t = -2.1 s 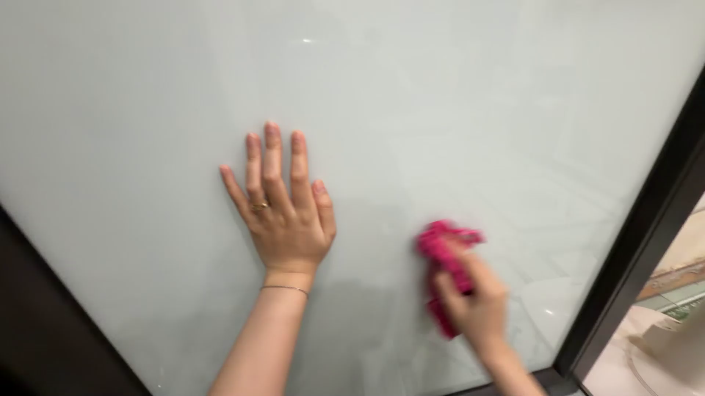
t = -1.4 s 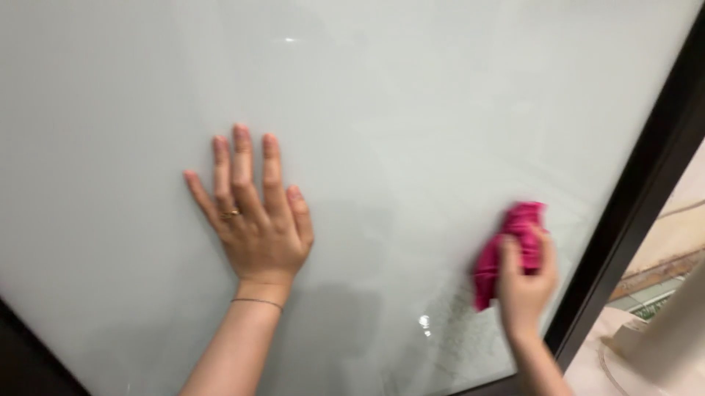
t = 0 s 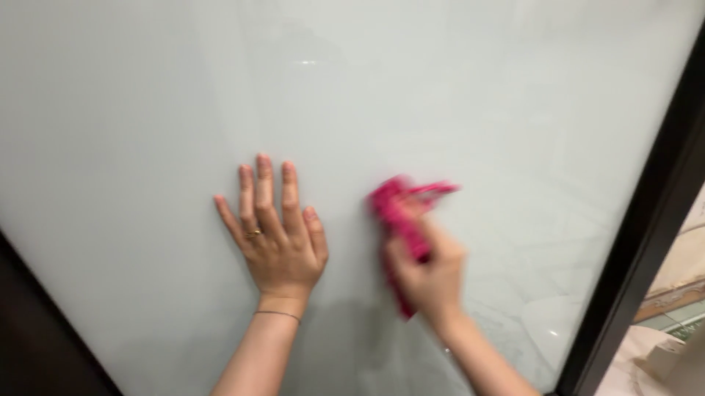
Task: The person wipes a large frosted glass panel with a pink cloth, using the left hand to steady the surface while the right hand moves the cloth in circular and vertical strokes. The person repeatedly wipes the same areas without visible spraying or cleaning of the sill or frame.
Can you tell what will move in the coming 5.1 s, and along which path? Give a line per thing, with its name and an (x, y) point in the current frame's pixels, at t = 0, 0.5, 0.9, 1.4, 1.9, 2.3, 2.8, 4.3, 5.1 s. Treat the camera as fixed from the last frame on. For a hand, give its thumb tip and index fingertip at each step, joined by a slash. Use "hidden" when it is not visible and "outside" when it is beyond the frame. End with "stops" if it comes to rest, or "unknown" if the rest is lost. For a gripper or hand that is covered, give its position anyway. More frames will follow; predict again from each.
pink cloth: (403, 229) outside (332, 197) (297, 188) outside (208, 218) (135, 266) (155, 239) (634, 82)
left hand: (307, 205)/(288, 164) (303, 213)/(281, 170) (299, 237)/(284, 203) outside outside outside outside outside (293, 89)/(256, 9)
right hand: (398, 243)/(397, 207) outside (342, 222)/(309, 183) (315, 208)/(288, 179) (261, 14)/outside (217, 208)/(195, 200) (133, 274)/(86, 270) (136, 238)/(79, 215) (655, 60)/(677, 17)

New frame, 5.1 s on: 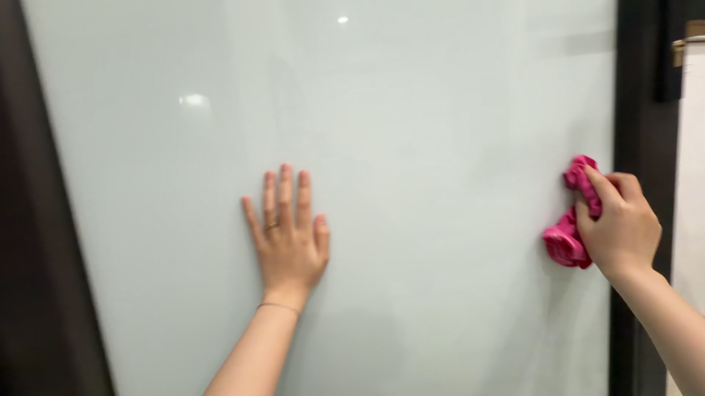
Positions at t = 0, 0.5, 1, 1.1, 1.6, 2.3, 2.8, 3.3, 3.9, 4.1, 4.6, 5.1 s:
pink cloth: (576, 215) (524, 185) (336, 184) (369, 188) (610, 232) (366, 304) (632, 303) (537, 298) (270, 334) (345, 331) (623, 330) (450, 367)
left hand: (321, 217)/(304, 173) (324, 206)/(306, 161) (329, 205)/(305, 165) (330, 207)/(307, 164) (328, 208)/(305, 164) (345, 210)/(324, 167) (345, 213)/(327, 170) (346, 208)/(326, 165) (264, 282)/(256, 237) (231, 296)/(212, 256) (290, 287)/(273, 248) (298, 286)/(279, 250)
right hand: (585, 200)/(589, 173) (521, 174)/(534, 153) (332, 188)/(325, 145) (369, 183)/(365, 140) (614, 219)/(631, 191) (361, 303)/(363, 258) (633, 293)/(639, 258) (530, 288)/(543, 262) (245, 351)/(261, 307) (338, 314)/(341, 297) (623, 321)/(618, 290) (435, 364)/(445, 347)

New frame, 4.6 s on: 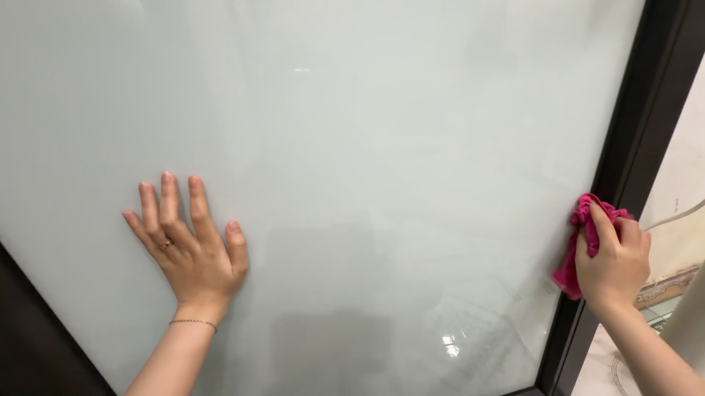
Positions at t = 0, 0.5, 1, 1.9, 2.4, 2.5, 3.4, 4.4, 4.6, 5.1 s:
pink cloth: (586, 242) (410, 287) (302, 323) (488, 294) (260, 350) (265, 354) (513, 299) (491, 328) (557, 316) (407, 242)
left hand: (227, 220)/(194, 176) (237, 219)/(202, 179) (240, 219)/(207, 178) (233, 216)/(200, 176) (242, 210)/(214, 171) (245, 210)/(214, 171) (234, 211)/(205, 171) (231, 214)/(202, 174) (231, 215)/(201, 177) (247, 223)/(208, 184)
right hand: (588, 233)/(594, 204) (396, 284)/(407, 269) (306, 327)/(292, 304) (497, 289)/(502, 273) (251, 350)/(244, 342) (260, 344)/(266, 333) (522, 295)/(534, 279) (497, 318)/(499, 306) (566, 310)/(575, 298) (406, 230)/(409, 212)

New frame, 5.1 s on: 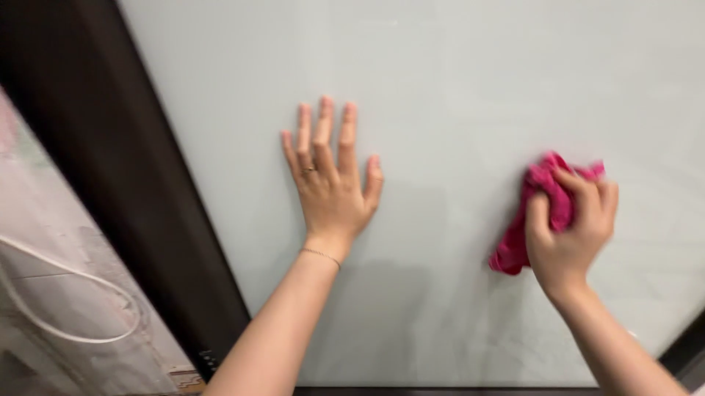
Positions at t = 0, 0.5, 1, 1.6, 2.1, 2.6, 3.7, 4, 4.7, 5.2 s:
pink cloth: (542, 209) (375, 226) (341, 161) (283, 171) (272, 291) (259, 279) (587, 84) (362, 108) (560, 109) outside
left hand: (373, 156)/(350, 107) (146, 211)/(78, 177) (137, 213)/(66, 184) (131, 221)/(61, 194) (125, 224)/(64, 196) (136, 218)/(68, 192) (270, 92)/(227, 14) (202, 61)/outside (353, 63)/outside (372, 61)/outside
right hand: (544, 195)/(557, 175) (357, 225)/(355, 225) (336, 137)/(338, 138) (277, 152)/(270, 143) (246, 301)/(248, 300) (251, 295)/(239, 285) (557, 61)/(668, 0) (376, 91)/(371, 59) (583, 73)/(595, 74) outside

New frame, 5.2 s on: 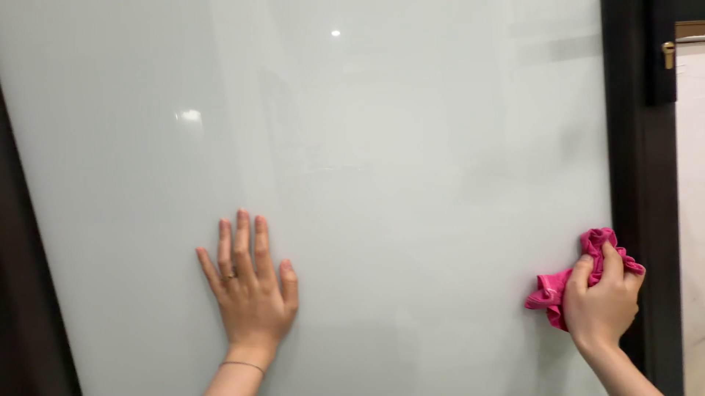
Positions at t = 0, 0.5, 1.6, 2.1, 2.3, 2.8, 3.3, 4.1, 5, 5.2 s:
pink cloth: (584, 277) (335, 232) (523, 259) (287, 279) outside (133, 340) (91, 304) (92, 301) (337, 222) (362, 254)
left hand: (285, 263)/(260, 218) (302, 259)/(271, 216) (300, 259)/(277, 216) (156, 313)/(118, 269) (59, 352)/outside (32, 364)/outside (13, 372)/outside outside (77, 348)/(5, 317) (233, 288)/(195, 244)
right hand: (587, 260)/(605, 246) (336, 228)/(331, 191) (524, 249)/(543, 219) (289, 282)/(276, 264) outside (127, 336)/(112, 315) (91, 292)/(86, 285) (87, 280)/(97, 277) (330, 204)/(314, 187) (359, 246)/(341, 222)

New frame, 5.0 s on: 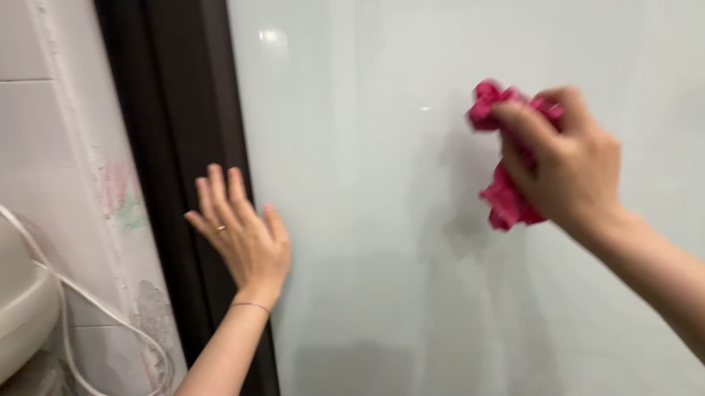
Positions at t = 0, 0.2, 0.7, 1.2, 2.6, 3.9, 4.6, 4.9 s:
pink cloth: (512, 148) (520, 189) (525, 302) (458, 331) (455, 323) (596, 180) (662, 217) outside
left hand: (270, 209)/(234, 172) (390, 192)/(372, 144) (441, 202)/(445, 159) (350, 236)/(345, 199) (409, 296)/(400, 257) (596, 198)/(651, 160) (692, 238)/outside outside
right hand: (506, 129)/(500, 106) (516, 181)/(506, 151) (524, 287)/(512, 270) (464, 330)/(457, 326) (459, 319)/(441, 296) outside outside outside

